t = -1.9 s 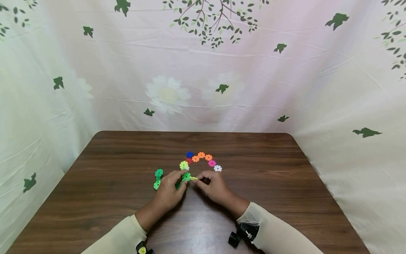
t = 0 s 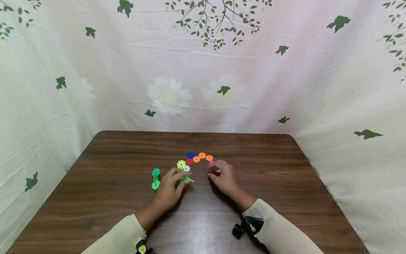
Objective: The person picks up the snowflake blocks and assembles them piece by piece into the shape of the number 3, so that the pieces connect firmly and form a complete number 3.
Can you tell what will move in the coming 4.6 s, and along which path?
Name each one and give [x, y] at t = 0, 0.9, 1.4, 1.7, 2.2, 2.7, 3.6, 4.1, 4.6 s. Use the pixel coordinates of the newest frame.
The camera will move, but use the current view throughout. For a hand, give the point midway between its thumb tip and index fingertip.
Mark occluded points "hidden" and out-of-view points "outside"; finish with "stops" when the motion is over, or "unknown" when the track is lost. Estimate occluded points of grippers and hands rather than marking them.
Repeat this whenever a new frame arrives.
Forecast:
red snowflake block: [216, 174] [217, 175] [205, 179] [199, 180] [197, 180] [197, 182] [195, 183] [193, 186] [192, 185]
left hand: [192, 180] [193, 180] [192, 179] [191, 179] [192, 179] [192, 181] [191, 181] [194, 188] [194, 188]
right hand: [211, 173] [219, 179] [207, 179] [202, 181] [200, 183] [199, 186] stops

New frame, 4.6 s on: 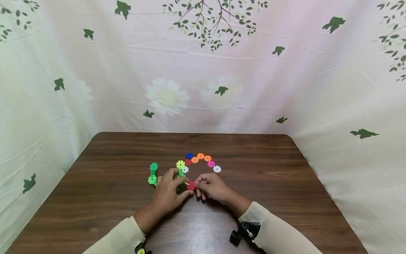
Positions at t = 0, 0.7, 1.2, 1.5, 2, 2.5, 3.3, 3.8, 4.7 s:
green snowflake block assembly: [167, 175] [162, 174] [160, 173] stops
yellow snowflake block: [187, 183] [182, 178] [180, 176] stops
red snowflake block: [191, 186] [186, 180] [184, 178] [184, 178] [184, 179] [185, 180] [185, 180] [184, 179] [183, 177]
red snowflake block: [188, 162] [188, 162] [188, 162] [188, 162] [187, 163] [188, 164] [191, 166] [191, 170] [189, 173]
left hand: [192, 189] [188, 183] [186, 181] [186, 182] [185, 182] [186, 182] [186, 184] [186, 181] [184, 179]
right hand: [197, 188] [193, 172] [190, 163] [190, 162] [190, 165] [191, 165] [192, 171] [192, 173] [191, 179]

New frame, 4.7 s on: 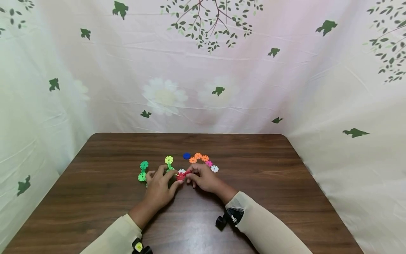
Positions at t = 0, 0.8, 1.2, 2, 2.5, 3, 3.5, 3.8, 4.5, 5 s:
green snowflake block assembly: [155, 173] [155, 177] [153, 178] [150, 178] [149, 177] [148, 178] [147, 178] [147, 179] [147, 182] [145, 183]
red snowflake block: [181, 177] [181, 182] [179, 183] [176, 181] [175, 180] [174, 183] [173, 182] [172, 182] hidden hidden
red snowflake block: [187, 173] [187, 178] [184, 180] [180, 180] stops
white snowflake block: [182, 171] [182, 171] [182, 171] [182, 171] [184, 174] [188, 177] [186, 177] stops

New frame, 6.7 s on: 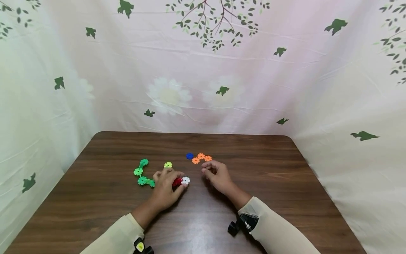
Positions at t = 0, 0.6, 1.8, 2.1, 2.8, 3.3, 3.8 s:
white snowflake block: [217, 169] [217, 169] [219, 170] [212, 170] [197, 176] [196, 178] [195, 180]
left hand: [187, 182] [187, 183] [187, 185] [188, 186] [190, 187] [192, 188] [192, 190]
right hand: [205, 170] [213, 164] [219, 170] [211, 173] [200, 177] [198, 179] [197, 182]

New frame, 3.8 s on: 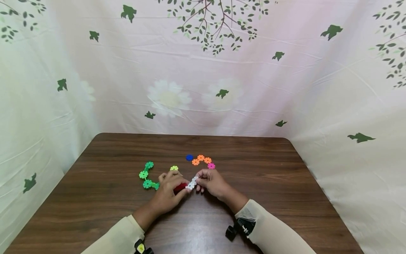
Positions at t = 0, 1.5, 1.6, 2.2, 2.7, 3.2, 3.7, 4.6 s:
pink snowflake block: [211, 166] [211, 166] [211, 166] [211, 166] [211, 166] [211, 166] [212, 166] [202, 172]
right hand: [197, 183] [197, 187] [197, 187] [196, 185] [194, 185] [205, 172] [212, 168] [203, 173]

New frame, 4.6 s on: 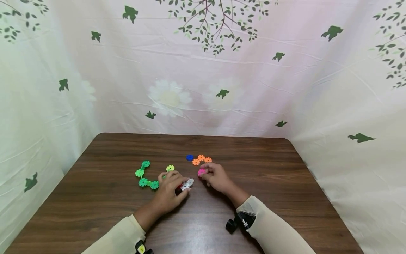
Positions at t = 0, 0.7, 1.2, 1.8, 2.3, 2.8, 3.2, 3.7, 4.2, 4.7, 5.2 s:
pink snowflake block: [202, 172] [195, 177] [196, 179] [196, 181] [193, 179] [190, 182] stops
right hand: [203, 173] [197, 179] [198, 180] [197, 182] [196, 178] [193, 177] [194, 165] [192, 158] [191, 158] [191, 160] [192, 161]

